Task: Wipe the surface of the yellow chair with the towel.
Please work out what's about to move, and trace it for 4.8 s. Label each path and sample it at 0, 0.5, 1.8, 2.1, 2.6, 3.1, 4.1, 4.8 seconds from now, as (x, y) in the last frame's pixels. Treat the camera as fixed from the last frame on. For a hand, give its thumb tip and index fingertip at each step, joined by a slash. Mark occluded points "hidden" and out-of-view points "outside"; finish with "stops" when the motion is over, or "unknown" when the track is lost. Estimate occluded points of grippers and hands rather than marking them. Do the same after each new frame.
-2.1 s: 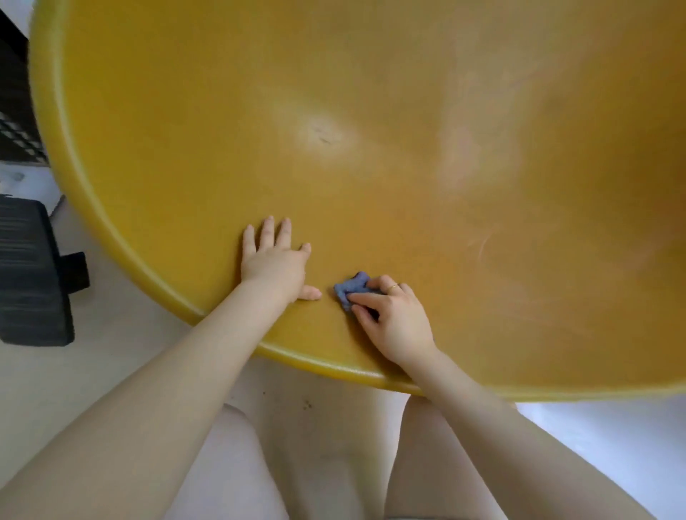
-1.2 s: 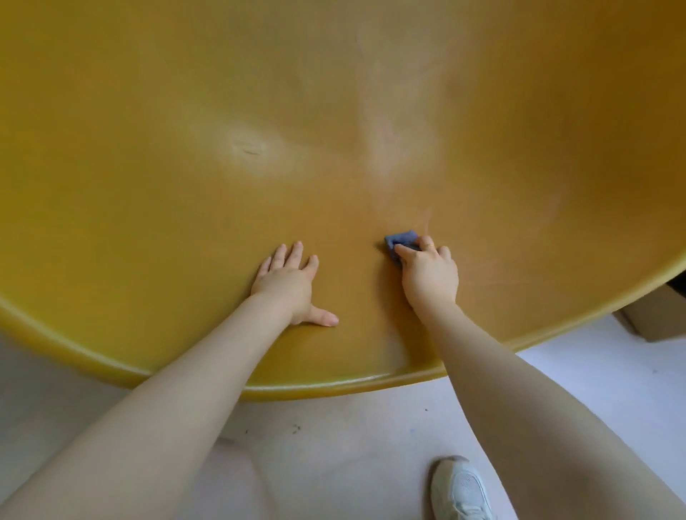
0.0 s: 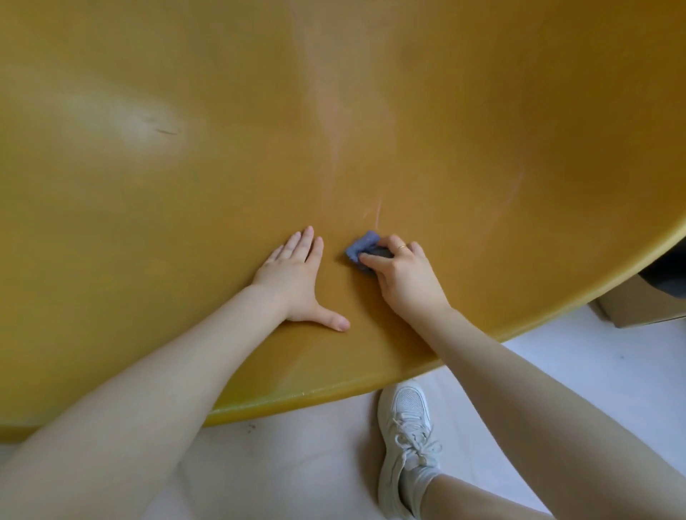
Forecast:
blue-purple towel: (369, 253) (366, 275) (377, 278) (401, 275) (280, 342) (469, 267) (487, 200) (533, 102)
left hand: (350, 323)/(320, 230) (358, 314)/(322, 225) (346, 312)/(321, 231) (284, 358)/(275, 270) (258, 298)/(272, 271) (358, 320)/(362, 278) (421, 293)/(416, 227) (432, 225)/(426, 199)
right hand: (382, 263)/(362, 262) (384, 283)/(357, 285) (390, 296)/(364, 285) (418, 287)/(385, 278) (299, 364)/(274, 352) (481, 274)/(458, 263) (507, 204)/(475, 191) (543, 122)/(529, 90)

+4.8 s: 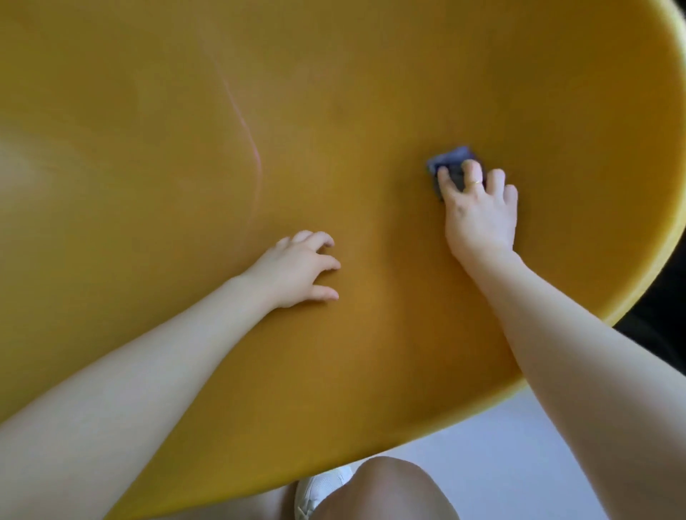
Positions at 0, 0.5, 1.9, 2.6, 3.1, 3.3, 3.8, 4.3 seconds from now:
blue-purple towel: (453, 172) (372, 161) (406, 211) (400, 264) (460, 246) (417, 262) (431, 262) (300, 316)
left hand: (341, 292)/(343, 261) (350, 257)/(334, 160) (343, 223)/(346, 133) (335, 309)/(363, 224) (335, 310)/(363, 225) (334, 310)/(363, 224) (337, 309)/(364, 226) (227, 343)/(239, 239)
right hand: (463, 193)/(451, 159) (382, 180)/(364, 160) (423, 211)/(397, 219) (419, 276)/(394, 267) (480, 268)/(454, 253) (433, 286)/(411, 265) (452, 274)/(425, 269) (329, 321)/(299, 330)

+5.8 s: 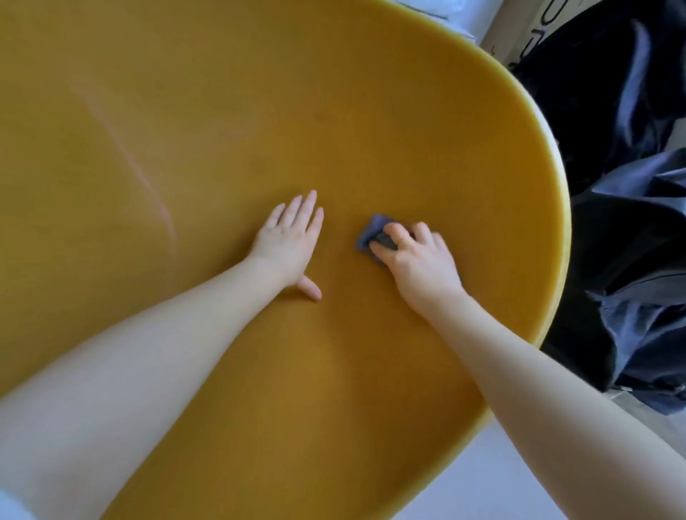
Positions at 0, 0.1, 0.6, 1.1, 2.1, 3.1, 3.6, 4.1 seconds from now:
blue-purple towel: (379, 238) (397, 188) (393, 195) (357, 211) (441, 126) (350, 100) (316, 133) (330, 133)
left hand: (322, 296)/(320, 201) (323, 295)/(315, 201) (324, 292)/(316, 201) (324, 292)/(316, 201) (333, 247)/(324, 170) (314, 185)/(301, 83) (297, 192)/(284, 97) (284, 215)/(271, 119)
right hand: (395, 255)/(379, 248) (406, 217)/(393, 205) (409, 213)/(399, 207) (365, 227)/(346, 204) (443, 157)/(437, 134) (362, 128)/(349, 106) (323, 167)/(310, 142) (336, 166)/(323, 142)

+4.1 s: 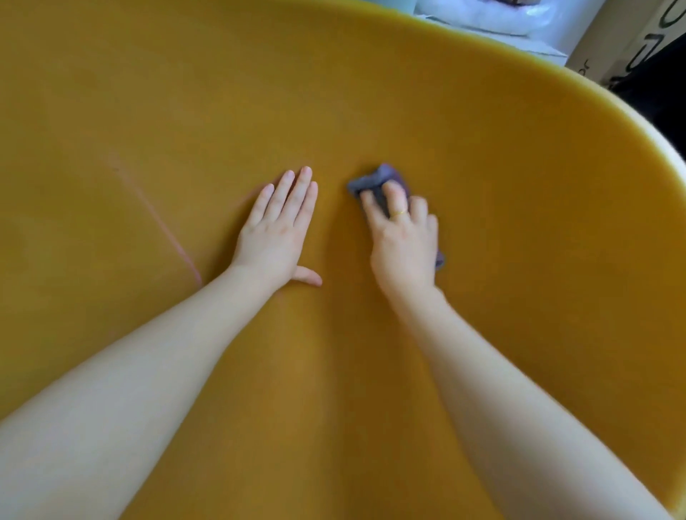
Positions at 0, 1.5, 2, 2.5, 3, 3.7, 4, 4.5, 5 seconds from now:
blue-purple towel: (378, 189) (237, 383) (292, 276) (267, 239) (231, 431) (220, 457) (222, 439) (195, 396) (137, 423)
left hand: (324, 278)/(312, 175) (171, 479)/(142, 336) (172, 478)/(143, 334) (174, 478)/(144, 335) (173, 478)/(143, 333) outside/(77, 399) outside/(66, 412) outside/(70, 408) outside/(44, 379)
right hand: (385, 227)/(371, 197) (255, 410)/(234, 391) (311, 301)/(286, 281) (298, 263)/(267, 245) (251, 429)/(233, 440) (237, 460)/(216, 458) (241, 453)/(207, 432) (211, 410)/(179, 376) (169, 431)/(122, 416)

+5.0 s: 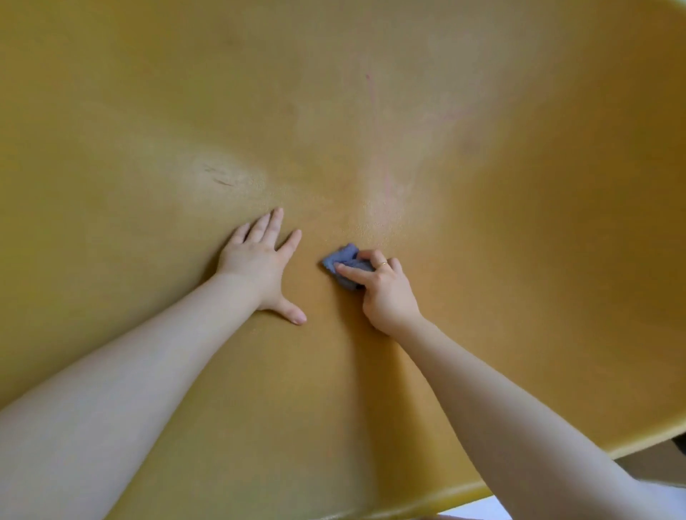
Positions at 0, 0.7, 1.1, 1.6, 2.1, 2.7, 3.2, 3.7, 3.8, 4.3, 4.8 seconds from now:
blue-purple towel: (346, 267) (345, 234) (336, 264) (433, 193) (395, 251) (411, 280) (373, 278) (396, 278) (393, 278) (386, 276) (382, 239)
left hand: (308, 319)/(298, 220) (311, 316)/(297, 218) (317, 308)/(300, 216) (329, 281)/(300, 185) (337, 257)/(319, 203) (367, 251)/(378, 223) (368, 251)/(385, 230) (357, 229)/(355, 210) (360, 237)/(352, 223) (373, 256)/(390, 258) (308, 281)/(288, 216)
right hand: (369, 277)/(335, 261) (370, 244)/(338, 238) (355, 277)/(325, 266) (440, 219)/(423, 186) (391, 244)/(393, 210) (425, 240)/(412, 245) (409, 244)/(416, 233) (390, 264)/(389, 249) (392, 273)/(389, 258) (393, 270)/(404, 255) (380, 239)/(387, 221)

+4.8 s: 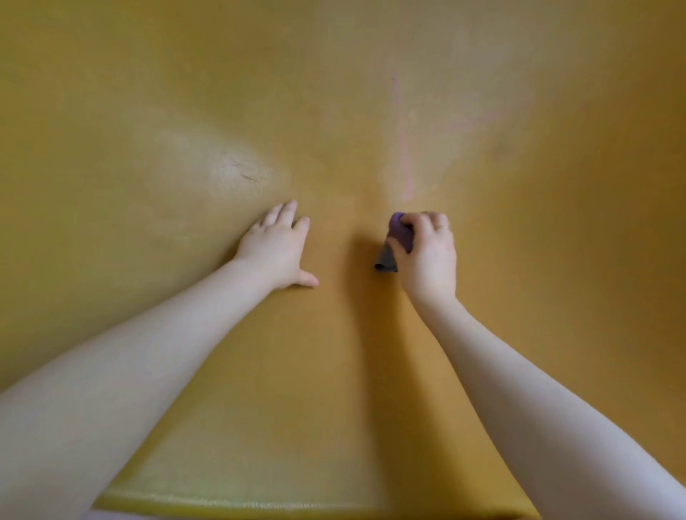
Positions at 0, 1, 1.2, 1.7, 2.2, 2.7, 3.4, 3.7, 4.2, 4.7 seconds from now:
blue-purple towel: (397, 240) (310, 257) (345, 218) (308, 223) (330, 199) (254, 172) (320, 197) (417, 183) (376, 201) (424, 157)
left hand: (319, 275)/(306, 212) (312, 288)/(300, 193) (319, 293)/(298, 195) (319, 289)/(288, 189) (319, 286)/(286, 186) (237, 251)/(181, 143) (281, 246)/(254, 153) (358, 265)/(336, 180) (363, 268)/(340, 181) (363, 267)/(341, 179)
right hand: (394, 239)/(404, 222) (315, 267)/(303, 252) (349, 234)/(337, 215) (310, 232)/(298, 223) (333, 206)/(320, 188) (256, 186)/(251, 158) (321, 220)/(310, 195) (425, 204)/(412, 178) (375, 235)/(366, 203) (422, 175)/(419, 144)

